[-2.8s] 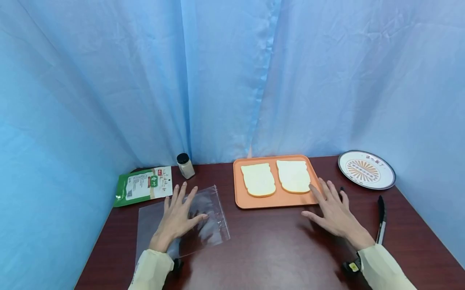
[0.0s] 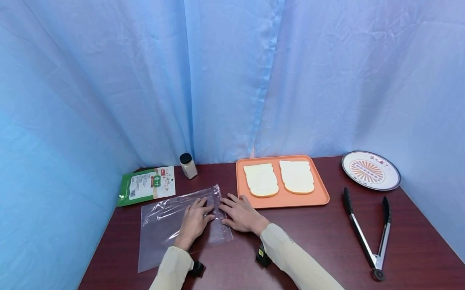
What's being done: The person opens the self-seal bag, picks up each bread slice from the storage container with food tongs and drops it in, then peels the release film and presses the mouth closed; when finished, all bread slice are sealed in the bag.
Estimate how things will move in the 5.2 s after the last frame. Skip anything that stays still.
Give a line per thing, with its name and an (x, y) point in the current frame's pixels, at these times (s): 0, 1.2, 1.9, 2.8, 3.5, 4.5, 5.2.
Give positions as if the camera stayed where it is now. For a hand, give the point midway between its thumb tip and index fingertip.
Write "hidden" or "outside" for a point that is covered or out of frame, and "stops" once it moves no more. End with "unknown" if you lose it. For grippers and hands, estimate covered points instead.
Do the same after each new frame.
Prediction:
right hand: (223, 212) (223, 211) (223, 212) (223, 212) (223, 211) (256, 206) (301, 212)

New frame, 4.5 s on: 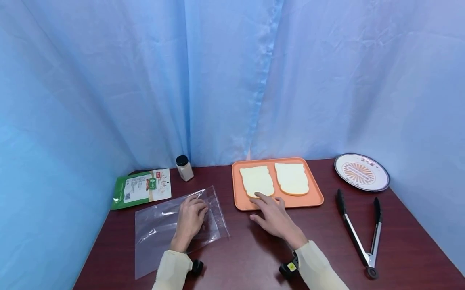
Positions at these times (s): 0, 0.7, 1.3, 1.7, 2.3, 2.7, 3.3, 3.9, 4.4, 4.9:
black-tipped metal tongs: (363, 234) (363, 234) (363, 234) (363, 234) (364, 232) (363, 231) (365, 226) (328, 219) (311, 215) (307, 211)
right hand: (253, 207) (297, 213) (343, 213) (364, 216) (365, 222) (367, 223) (366, 216) (328, 209) (313, 206) (309, 206)

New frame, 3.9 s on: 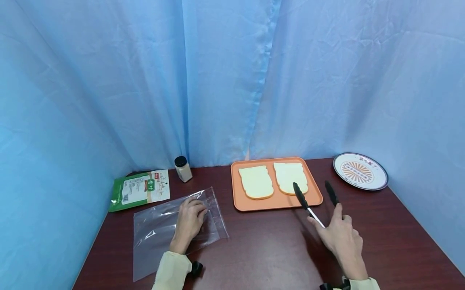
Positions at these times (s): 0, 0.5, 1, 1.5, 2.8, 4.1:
black-tipped metal tongs: (328, 218) (311, 214) (306, 211) (306, 209) (311, 211) (312, 215)
white bread slice: (291, 178) (291, 178) (291, 178) (291, 178) (293, 176) (274, 181)
right hand: (327, 209) (312, 205) (308, 205) (307, 205) (312, 206) (312, 214)

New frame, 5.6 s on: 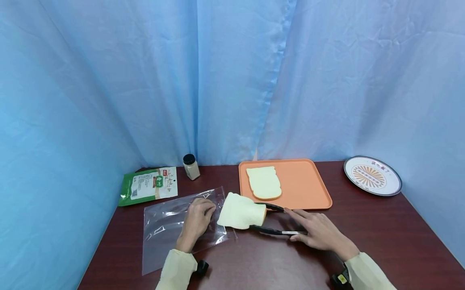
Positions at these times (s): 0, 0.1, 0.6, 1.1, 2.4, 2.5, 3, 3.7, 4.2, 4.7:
black-tipped metal tongs: (289, 223) (288, 223) (282, 221) (279, 221) (265, 219) (265, 219) (261, 219) stops
white bread slice: (241, 212) (240, 213) (234, 215) (231, 217) (218, 220) (217, 220) (214, 221) stops
right hand: (289, 222) (288, 222) (283, 221) (279, 219) (265, 219) (264, 219) (260, 219) stops

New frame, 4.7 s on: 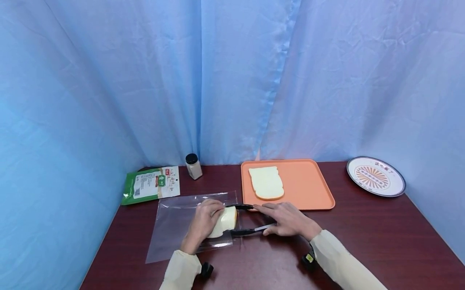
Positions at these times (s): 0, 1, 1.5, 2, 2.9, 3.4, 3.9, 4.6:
black-tipped metal tongs: (261, 219) (254, 220) (254, 220) (251, 220) (251, 221) (251, 223) (251, 221) (247, 222)
white bread slice: (215, 221) (208, 220) (207, 220) (204, 221) (203, 224) (204, 225) (204, 223) (200, 226)
right hand: (260, 219) (254, 219) (254, 220) (251, 219) (250, 221) (250, 222) (251, 221) (247, 222)

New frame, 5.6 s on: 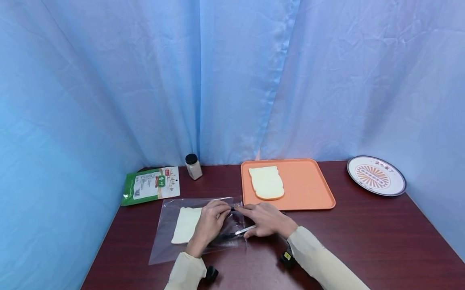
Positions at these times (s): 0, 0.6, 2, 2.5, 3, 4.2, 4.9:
black-tipped metal tongs: (242, 221) (245, 219) (291, 213) (293, 214) (289, 217) (281, 213) (290, 213)
right hand: (242, 221) (245, 219) (291, 210) (296, 212) (291, 215) (282, 215) (291, 213)

